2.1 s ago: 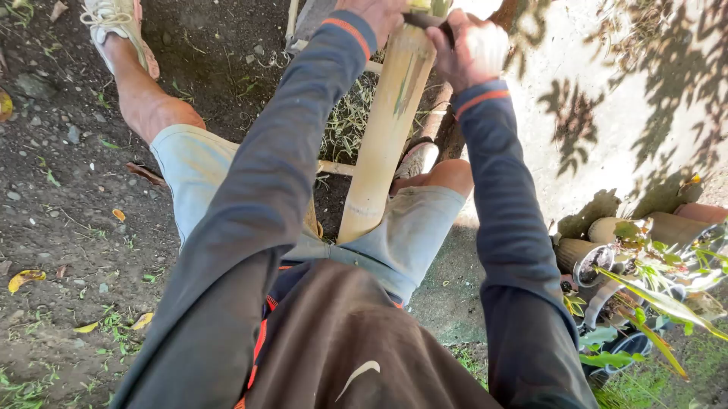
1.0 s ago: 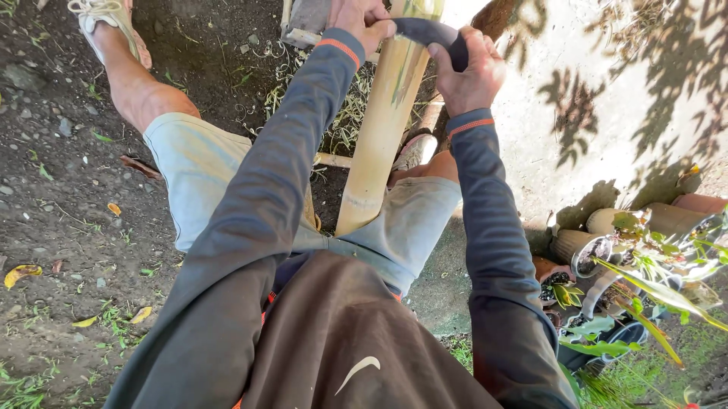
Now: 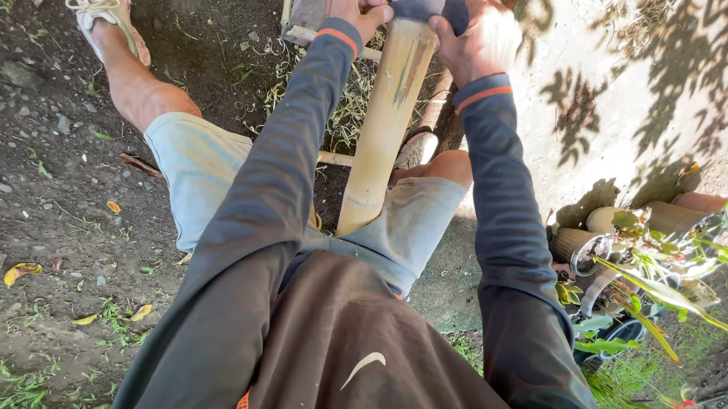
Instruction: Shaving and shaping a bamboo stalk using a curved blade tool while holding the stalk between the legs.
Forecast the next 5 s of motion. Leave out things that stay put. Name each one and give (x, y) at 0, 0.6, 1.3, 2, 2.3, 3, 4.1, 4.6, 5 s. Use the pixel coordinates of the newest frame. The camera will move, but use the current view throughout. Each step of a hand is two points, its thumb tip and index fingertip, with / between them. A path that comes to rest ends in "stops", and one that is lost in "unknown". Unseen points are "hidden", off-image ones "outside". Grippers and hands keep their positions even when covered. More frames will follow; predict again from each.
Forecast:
curved blade knife: (430, 8) (425, 49) (427, 34) (417, 33) (423, 13) (426, 8) outside outside (441, 7)
left hand: (389, 12)/(381, 6) (376, 72)/(371, 70) (391, 28)/(386, 19) (381, 34)/(375, 27) (374, 5)/outside (383, 9)/(373, 10) outside outside outside
right hand: (436, 23)/outside (421, 63)/(441, 44) (433, 37)/(450, 46) (426, 38)/(438, 37) (427, 18)/(437, 24) (426, 22)/outside outside outside/(459, 13) (449, 15)/(453, 35)

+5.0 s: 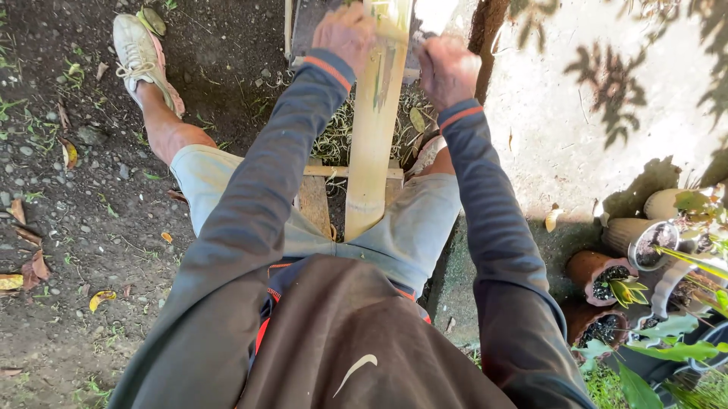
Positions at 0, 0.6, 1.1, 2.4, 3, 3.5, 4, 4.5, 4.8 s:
curved blade knife: (412, 38) (407, 26) (404, 28) (402, 55) (417, 34) (418, 37) (410, 95) (414, 19) (415, 44)
left hand: (369, 38)/(369, 29) (371, 14)/(367, 7) (370, 20)/(363, 18) (358, 43)/(362, 40) (370, 33)/(365, 30) (368, 39)/(357, 39) (361, 107)/(355, 108) (367, 18)/(359, 17) (365, 43)/(356, 44)
right hand: (419, 44)/(428, 60) (416, 30)/(427, 38) (412, 32)/(425, 36) (407, 57)/(416, 61) (409, 48)/(427, 34) (411, 50)/(442, 29) (403, 106)/(420, 86) (407, 34)/(438, 15) (407, 57)/(435, 44)

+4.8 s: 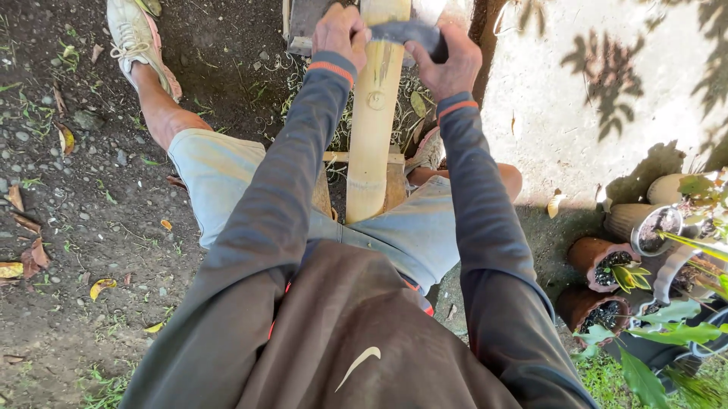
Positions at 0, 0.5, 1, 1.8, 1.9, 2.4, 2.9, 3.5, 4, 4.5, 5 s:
curved blade knife: (414, 32) (407, 80) (406, 32) (408, 47) (405, 70) (404, 49) (403, 31) (393, 120) (404, 28) (400, 88) (400, 106)
left hand: (364, 31)/(355, 32) (357, 84)/(353, 88) (358, 32)/(348, 32) (359, 51)/(349, 53) (354, 78)/(347, 83) (354, 53)/(346, 55) (355, 31)/(344, 31) (347, 141)/(341, 143) (356, 25)/(347, 23) (352, 93)/(343, 94) (352, 118)/(345, 119)
right hand: (407, 45)/(434, 31) (399, 88)/(426, 83) (400, 46)/(428, 23) (398, 60)/(423, 40) (396, 83)/(423, 63) (398, 61)/(419, 50) (396, 42)/(416, 36) (387, 134)/(403, 116) (398, 37)/(416, 32) (393, 95)/(416, 94) (391, 119)/(412, 114)

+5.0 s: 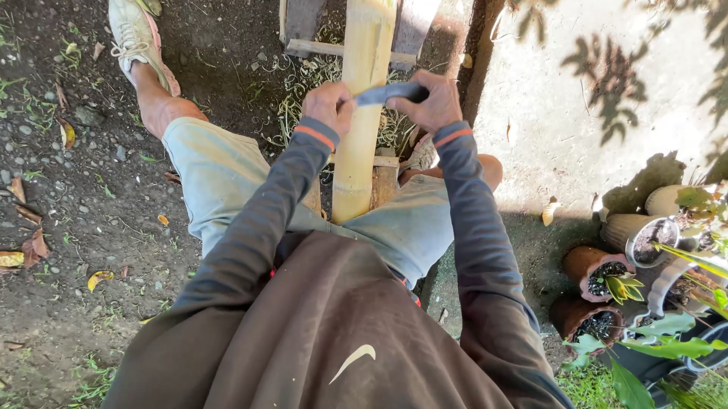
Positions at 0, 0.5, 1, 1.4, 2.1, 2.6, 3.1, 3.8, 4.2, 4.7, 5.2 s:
curved blade knife: (399, 91) (397, 111) (396, 67) (383, 81) (411, 22) (412, 35) (403, 88) (415, 20) (415, 24) (401, 60) (413, 21)
bamboo stalk: (362, 116) (362, 116) (357, 102) (358, 98) (367, 109) stops
left hand: (352, 102)/(345, 104) (350, 118)/(343, 122) (378, 149)/(343, 118) (370, 162)/(365, 136) (364, 26)/(361, 19) (367, 34)/(358, 32) (360, 103)/(355, 105) (371, 16)/(367, 11) (370, 17)/(362, 13) (357, 62)/(349, 59) (362, 23)/(357, 19)
right hand: (390, 104)/(411, 99) (387, 121)/(414, 119) (391, 78)/(420, 84) (376, 91)/(404, 93) (399, 34)/(437, 36) (396, 48)/(429, 51) (390, 102)/(419, 93) (402, 29)/(439, 36) (400, 34)/(439, 44) (389, 69)/(424, 73) (402, 33)/(438, 37)

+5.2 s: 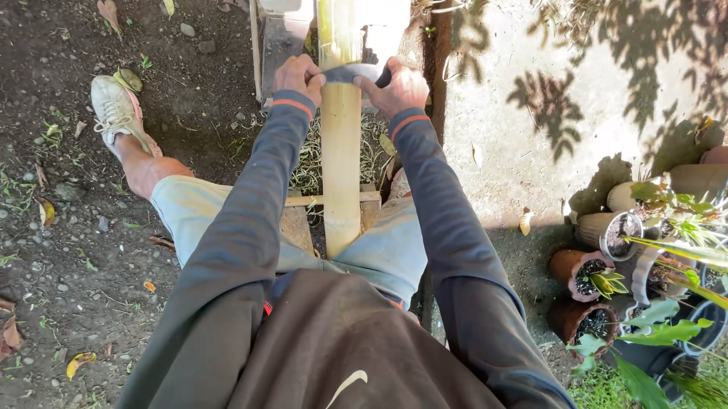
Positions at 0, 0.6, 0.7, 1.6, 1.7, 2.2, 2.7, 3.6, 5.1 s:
curved blade knife: (363, 72) (370, 62) (370, 65) (370, 126) (369, 119) (374, 73) (371, 103) (372, 137) (366, 111)
left hand: (320, 78)/(315, 74) (327, 62)/(320, 61) (326, 67)/(320, 68) (328, 137)/(323, 137) (328, 137)/(325, 138) (332, 72)/(322, 72) (328, 118)/(325, 123) (329, 165)/(324, 164) (334, 120)/(331, 115)
right hand: (355, 82)/(386, 82) (360, 73)/(384, 69) (361, 77)/(386, 71) (365, 139)/(391, 131) (366, 132)/(396, 125) (363, 82)/(391, 80) (365, 117)/(392, 106) (371, 149)/(391, 138) (358, 122)/(378, 115)

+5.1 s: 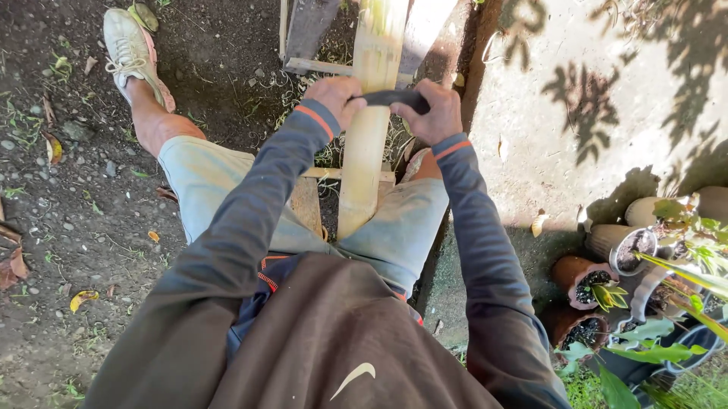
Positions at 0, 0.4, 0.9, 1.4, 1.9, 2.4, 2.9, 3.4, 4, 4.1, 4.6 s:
curved blade knife: (402, 97) (396, 108) (393, 98) (389, 115) (378, 105) (393, 111) (391, 116) (388, 106) (395, 79) (396, 78) (392, 99)
left hand: (365, 101)/(362, 96) (349, 123)/(344, 117) (359, 99)/(360, 88) (355, 112)/(356, 94) (343, 72)/(343, 79) (337, 72)/(340, 80) (334, 78)/(326, 86) (338, 67)/(317, 49) (332, 28)/(329, 32) (329, 36)/(325, 37) (308, 45)/(318, 57)
right hand: (391, 108)/(415, 104) (391, 112)/(414, 108) (390, 107)/(409, 103) (400, 109)/(408, 112) (381, 102)/(399, 104) (409, 110)/(428, 89) (385, 133)/(406, 96) (386, 119)/(409, 94) (442, 46)/(482, 37) (457, 36)/(474, 35) (453, 54)/(448, 59)

